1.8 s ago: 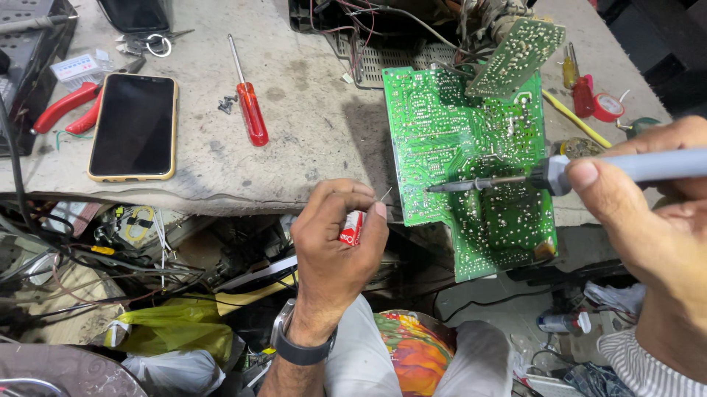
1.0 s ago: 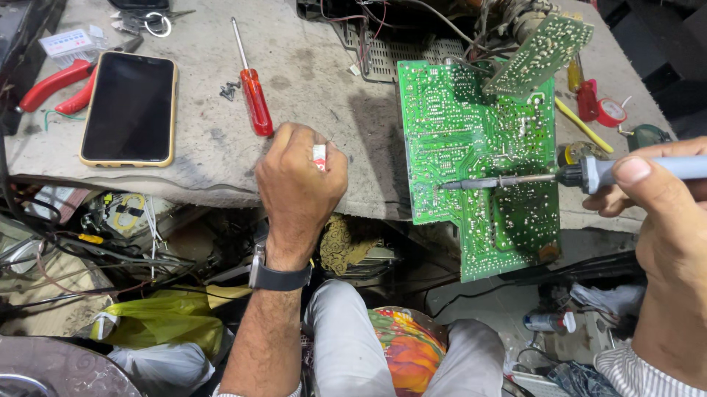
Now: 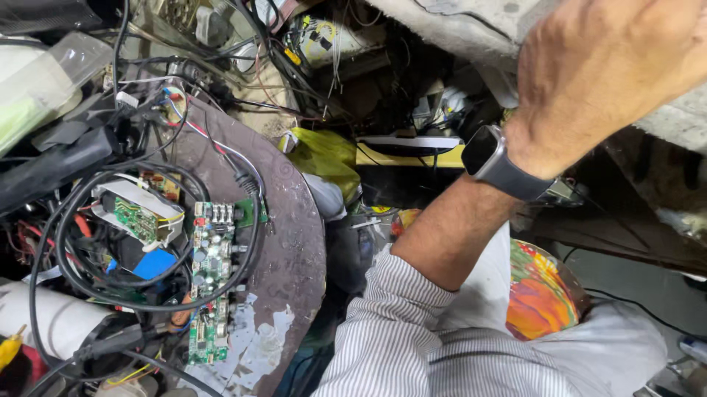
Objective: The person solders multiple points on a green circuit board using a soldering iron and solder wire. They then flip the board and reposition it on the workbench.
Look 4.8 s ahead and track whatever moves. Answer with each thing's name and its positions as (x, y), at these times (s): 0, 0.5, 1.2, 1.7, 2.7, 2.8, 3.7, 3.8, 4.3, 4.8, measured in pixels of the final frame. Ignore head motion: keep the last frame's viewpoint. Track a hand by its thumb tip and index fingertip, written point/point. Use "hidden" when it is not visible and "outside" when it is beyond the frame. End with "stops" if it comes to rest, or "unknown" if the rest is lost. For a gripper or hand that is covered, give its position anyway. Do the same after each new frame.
red and white solder wire pack: hidden hidden (586, 52) (579, 43) (574, 45) (571, 44) (564, 41) stops
left hand: (688, 28)/(660, 37) (644, 62)/(631, 59) (623, 15)/(616, 10) (609, 9)/outside (589, 22)/(598, 8) (587, 23)/(595, 9) (591, 16)/(586, 8) (593, 15)/(588, 7) (595, 17)/(590, 11) (589, 18)/(584, 12)
right hand: (652, 127)/(649, 137) (523, 144)/(524, 152) outside outside outside outside outside outside outside outside

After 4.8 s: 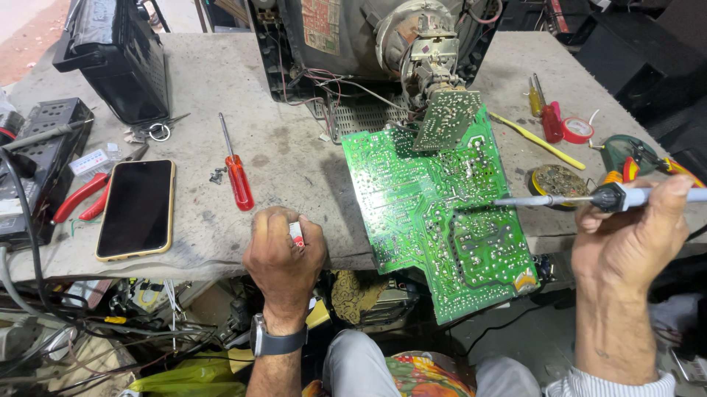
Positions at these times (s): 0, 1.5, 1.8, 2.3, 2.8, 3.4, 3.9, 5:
grey soldering iron: (614, 197) (566, 177) (577, 178) (588, 181) (598, 186) (604, 192) (589, 197) (593, 177)
red and white solder wire pack: (296, 235) (289, 247) (290, 248) (291, 247) (289, 249) (286, 249) stops
left hand: (301, 219)/(295, 219) (291, 227)/(288, 228) (291, 227)/(286, 228) (292, 228)/(288, 229) (290, 227)/(286, 230) stops
right hand: (683, 196)/(632, 208) (637, 163)/(594, 180) (647, 168)/(605, 187) (658, 168)/(618, 188) (671, 172)/(623, 190) (680, 175)/(631, 198) (653, 176)/(616, 195) (646, 130)/(637, 169)

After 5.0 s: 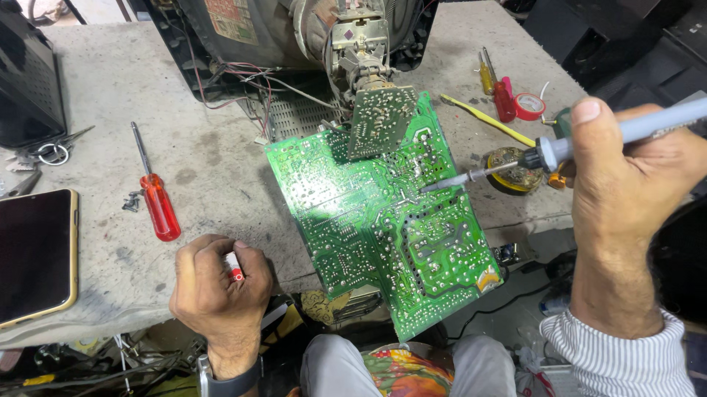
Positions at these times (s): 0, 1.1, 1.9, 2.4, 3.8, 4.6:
grey soldering iron: (544, 154) (544, 146) (550, 143) (623, 137) (589, 141) (578, 151)
red and white solder wire pack: (234, 267) (242, 267) (245, 259) (243, 254) (240, 258) (237, 261)
right hand: (590, 102)/(584, 143) (583, 104)/(584, 132) (596, 94)/(595, 132) (705, 94)/(680, 136) (647, 96)/(631, 142) (634, 103)/(617, 146)

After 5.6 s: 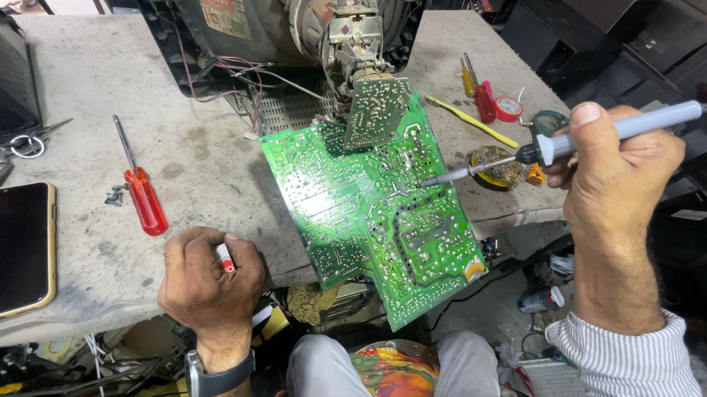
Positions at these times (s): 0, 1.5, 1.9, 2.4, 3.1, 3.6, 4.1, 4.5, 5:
grey soldering iron: (539, 150) (519, 142) (504, 149) (499, 140) (494, 144) (692, 168) (586, 207) (538, 203) (515, 196)
red and white solder wire pack: (225, 258) (229, 261) (232, 260) (230, 260) (228, 258) (226, 248) (216, 248) (301, 253) hidden
left hand: (226, 235)/(220, 238) (228, 239)/(225, 244) (230, 238)/(225, 242) (230, 238)/(226, 242) (228, 236)/(222, 237) (229, 229)/(223, 230) (221, 232)/(214, 230) (318, 239)/(307, 230) (391, 199)/(385, 181)
right hand: (584, 112)/(570, 147) (550, 95)/(550, 134) (532, 98)/(536, 142) (528, 85)/(533, 136) (524, 90)/(532, 138) outside/(678, 184) (631, 217)/(616, 220) (578, 202)/(564, 209) (553, 191)/(539, 201)

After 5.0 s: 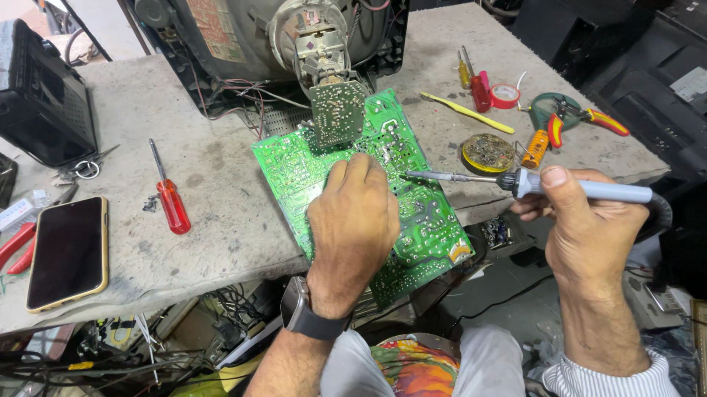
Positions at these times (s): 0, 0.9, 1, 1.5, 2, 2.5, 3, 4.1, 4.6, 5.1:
grey soldering iron: (517, 182) (498, 181) (498, 181) (489, 189) (498, 183) (603, 182) outside (642, 290) (639, 243) (584, 214)
red and white solder wire pack: hidden hidden hidden hidden (287, 233) (216, 214) (228, 210) (218, 212) (209, 215) (220, 207)
left hand: (388, 193)/(380, 177) (388, 194)/(378, 179) (389, 194)/(379, 179) (391, 192)/(380, 180) (305, 208)/(299, 203) (233, 216)/(195, 182) (241, 219)/(212, 185) (227, 224)/(197, 192) (222, 224)/(182, 193) (230, 217)/(200, 189)
right hand: (555, 173)/(544, 185) (531, 168)/(525, 178) (529, 170)/(525, 178) (518, 185)/(515, 182) (527, 175)/(520, 179) (655, 181)/(627, 195) outside (675, 292)/(654, 298) (671, 241)/(651, 246) (620, 211)/(582, 210)

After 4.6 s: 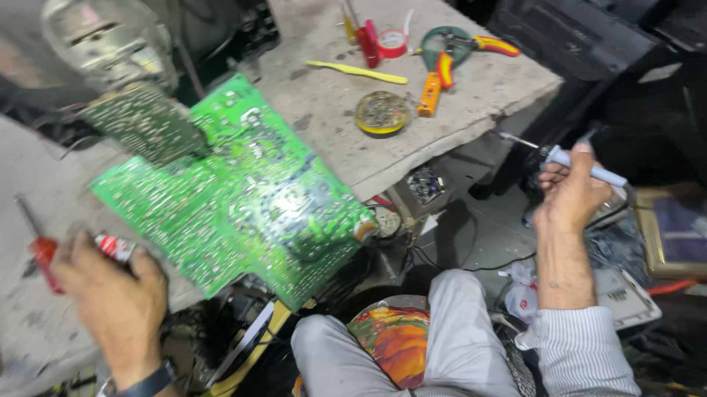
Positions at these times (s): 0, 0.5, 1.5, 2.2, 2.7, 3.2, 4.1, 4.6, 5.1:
green circuit board: (243, 196) (243, 196) (243, 196) (247, 220) (236, 252) (322, 174) (324, 88) (316, 69) (314, 50)
grey soldering iron: (552, 153) (502, 137) (492, 137) stops
red and white solder wire pack: (115, 248) (123, 238) hidden hidden (62, 246) stops
left hand: (142, 251)/(80, 232) (150, 240)/(102, 222) (112, 185)/(102, 166) (144, 181)/(142, 153) (129, 217)/(112, 182) (239, 225)/(220, 208) (315, 184)/(287, 178) (325, 166)/(300, 176) (292, 156)/(281, 152)
right hand: (585, 142)/(570, 151) (537, 125)/(505, 133) (402, 190)/(388, 172) (385, 244)/(368, 216) (369, 266)/(366, 245) (451, 134)/(443, 111) (403, 9)/outside unknown

